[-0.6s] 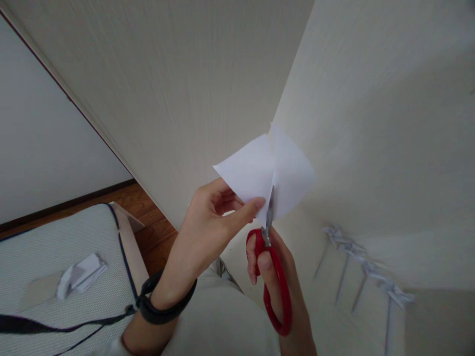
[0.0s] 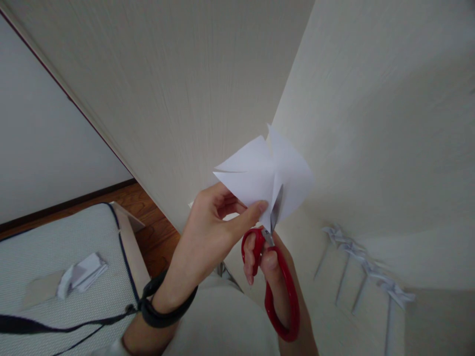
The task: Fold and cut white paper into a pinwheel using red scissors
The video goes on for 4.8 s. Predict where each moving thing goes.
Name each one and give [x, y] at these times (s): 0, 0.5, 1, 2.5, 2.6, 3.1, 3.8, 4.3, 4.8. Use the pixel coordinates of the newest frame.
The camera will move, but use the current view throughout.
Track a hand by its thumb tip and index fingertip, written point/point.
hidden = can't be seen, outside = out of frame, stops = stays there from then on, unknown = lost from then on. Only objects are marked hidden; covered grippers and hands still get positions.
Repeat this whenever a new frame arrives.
white paper square: [269, 173] [270, 172] [273, 172] [264, 179] [264, 178] [265, 178] [264, 181] [271, 187] [273, 191]
left hand: [267, 201]/[265, 204] [270, 202]/[266, 205] [267, 200]/[265, 204] [266, 198]/[267, 196] [267, 199]/[268, 194] [267, 200]/[268, 195] [268, 194]/[263, 193] [268, 203]/[263, 219] [268, 207]/[264, 227]
right hand: [267, 247]/[253, 258] [268, 248]/[253, 259] [264, 246]/[254, 258] [267, 248]/[249, 255] [266, 249]/[251, 257] [262, 247]/[247, 253] [255, 249]/[247, 253] [267, 252]/[243, 245] [272, 253]/[240, 241]

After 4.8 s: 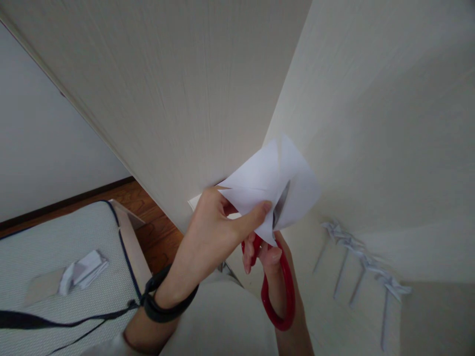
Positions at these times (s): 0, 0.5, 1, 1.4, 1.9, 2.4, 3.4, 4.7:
white paper square: [275, 186] [275, 185] [271, 189] [276, 190] [273, 188] [273, 187] [265, 203] [313, 181]
red-handled scissors: [271, 249] [269, 248] [272, 248] [273, 248] [273, 247] [272, 246] [332, 225] [355, 232]
left hand: [269, 203]/[265, 222] [270, 202]/[266, 218] [268, 204]/[264, 211] [270, 204]/[266, 214] [269, 205]/[262, 213] [270, 205]/[265, 210] [266, 212]/[266, 200] [233, 175]/[230, 171]
right hand: [274, 248]/[241, 237] [273, 252]/[241, 232] [269, 249]/[248, 243] [269, 246]/[255, 261] [270, 247]/[257, 262] [264, 250]/[247, 239] [303, 225]/[307, 225] [315, 210]/[326, 217]

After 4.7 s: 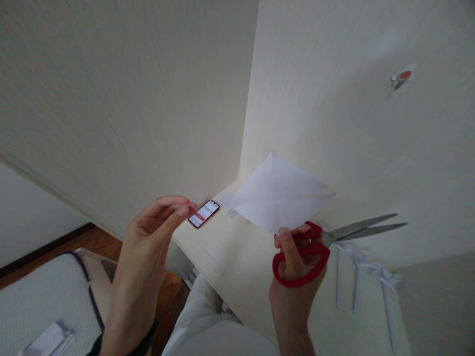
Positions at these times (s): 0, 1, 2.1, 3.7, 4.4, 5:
white paper square: [276, 197] [247, 209] [227, 202] [206, 185] stops
red-handled scissors: [321, 243] [293, 250] [261, 238] hidden [220, 282] [220, 280]
left hand: [194, 208]/[190, 205] [250, 243]/[246, 242] [223, 238]/[217, 237] [202, 219]/[196, 224] [204, 222]/[197, 227] [204, 227]/[197, 233]
right hand: [283, 227]/[295, 231] [256, 239]/[266, 240] [227, 234]/[240, 240] unknown

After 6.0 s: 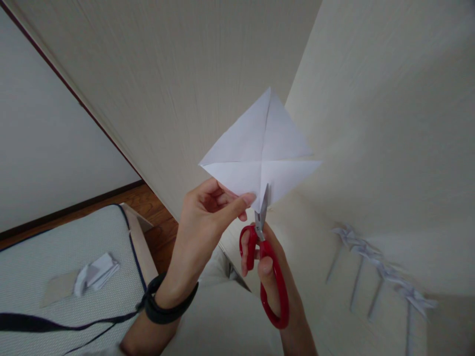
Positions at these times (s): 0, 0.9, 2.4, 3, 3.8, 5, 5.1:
white paper square: [262, 158] [262, 158] [263, 162] [252, 163] [252, 165] [256, 171] [256, 171]
left hand: [249, 196]/[244, 200] [251, 195]/[244, 200] [253, 196]/[247, 200] [252, 197]/[251, 214] [249, 200]/[249, 217] [251, 202]/[248, 221] [251, 202]/[248, 220]
right hand: [256, 248]/[248, 250] [256, 247]/[249, 251] [261, 251]/[243, 248] [248, 248]/[243, 248] [247, 248]/[241, 250] [245, 250]/[238, 251] [247, 252]/[237, 249]

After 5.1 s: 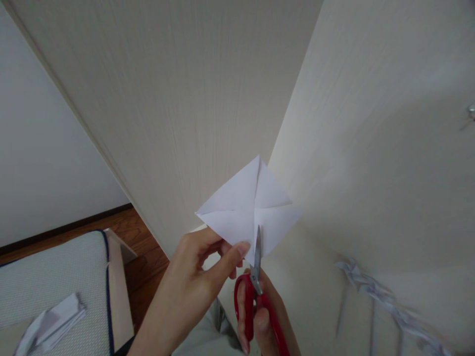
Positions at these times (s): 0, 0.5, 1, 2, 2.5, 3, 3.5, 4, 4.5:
white paper square: [253, 208] [251, 210] [251, 212] [251, 215] [251, 215] [255, 218] [255, 216] [256, 217] [250, 220]
left hand: [247, 243]/[244, 266] [248, 242]/[239, 271] [247, 242]/[239, 269] [247, 245]/[240, 267] [245, 246]/[237, 265] [248, 249]/[239, 273] [250, 249]/[243, 276] [251, 246]/[246, 270] [245, 240]/[246, 246]
right hand: [242, 306]/[231, 297] [232, 303]/[232, 302] [232, 304]/[230, 301] unknown

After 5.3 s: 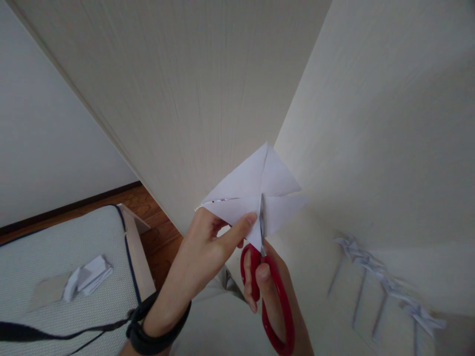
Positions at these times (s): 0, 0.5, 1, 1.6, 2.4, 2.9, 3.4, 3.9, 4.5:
red-handled scissors: [263, 260] [265, 262] [265, 263] [266, 265] [265, 264] [265, 263] [265, 263] [264, 265] [273, 290]
left hand: [254, 214]/[252, 221] [256, 215]/[254, 223] [255, 213]/[251, 220] [253, 210]/[253, 220] [254, 209]/[253, 220] [254, 208]/[253, 217] [254, 208]/[253, 219] [253, 208]/[250, 221] [248, 206]/[244, 223]
right hand: [258, 262]/[249, 270] [256, 260]/[245, 268] [255, 267]/[249, 272] [258, 264]/[243, 268] [257, 260]/[242, 268] [258, 262]/[243, 269] [255, 260]/[245, 271] [257, 262]/[243, 266] [273, 306]/[259, 297]

